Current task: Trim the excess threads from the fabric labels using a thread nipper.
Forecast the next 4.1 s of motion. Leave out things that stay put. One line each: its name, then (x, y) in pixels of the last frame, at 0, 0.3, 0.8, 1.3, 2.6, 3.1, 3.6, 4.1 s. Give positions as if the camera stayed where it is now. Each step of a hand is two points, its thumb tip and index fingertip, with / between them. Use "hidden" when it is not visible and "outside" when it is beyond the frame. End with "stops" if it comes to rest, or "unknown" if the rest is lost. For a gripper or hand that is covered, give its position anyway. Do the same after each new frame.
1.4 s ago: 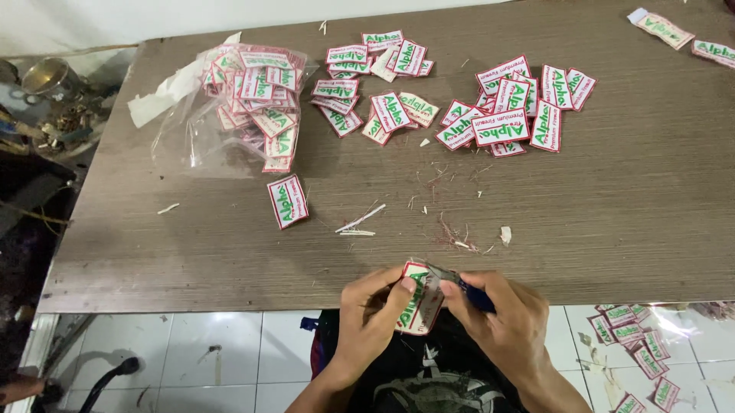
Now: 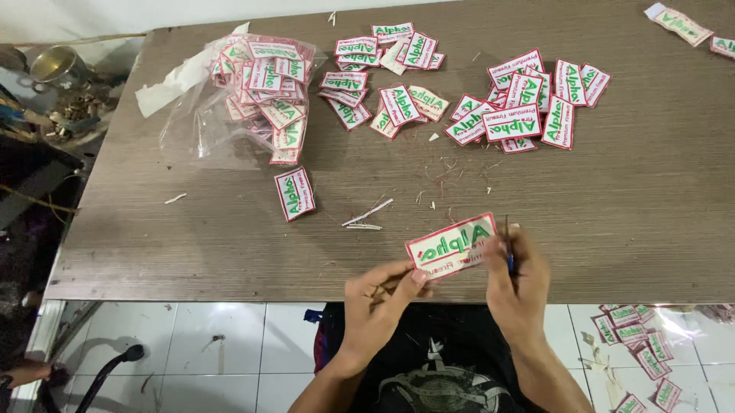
red-bordered Alpha fabric label: (454, 247) (453, 249) (457, 257) (471, 260) (455, 290) (440, 275) (442, 276) (457, 273)
blue thread nipper: (509, 249) (457, 284) (472, 281) (521, 258) (490, 281) (480, 279) (485, 277) (508, 263)
left hand: (422, 278)/(424, 259) (416, 274)/(424, 265) (422, 285)/(426, 266) (379, 245)/(387, 244) (425, 273)/(431, 262) (425, 267)/(434, 259) (432, 276)/(438, 261) (339, 222)/(347, 200)
right hand: (488, 244)/(485, 250) (438, 288)/(467, 278) (459, 292)/(473, 283) (485, 254)/(491, 264) (465, 282)/(476, 267) (465, 283)/(478, 275) (468, 279)/(480, 277) (484, 258)/(488, 268)

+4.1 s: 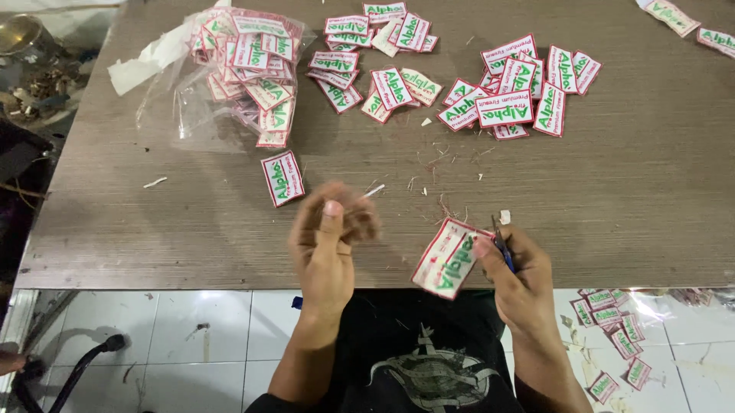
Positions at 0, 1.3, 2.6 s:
red-bordered Alpha fabric label: (451, 258) (446, 269) (442, 236)
blue thread nipper: (503, 248) (486, 258) (445, 256)
left hand: (334, 205)/(342, 183) (414, 228)/(422, 224) (399, 245)/(381, 204)
right hand: (479, 243)/(483, 253) (459, 254)/(464, 268) (432, 265)/(456, 251)

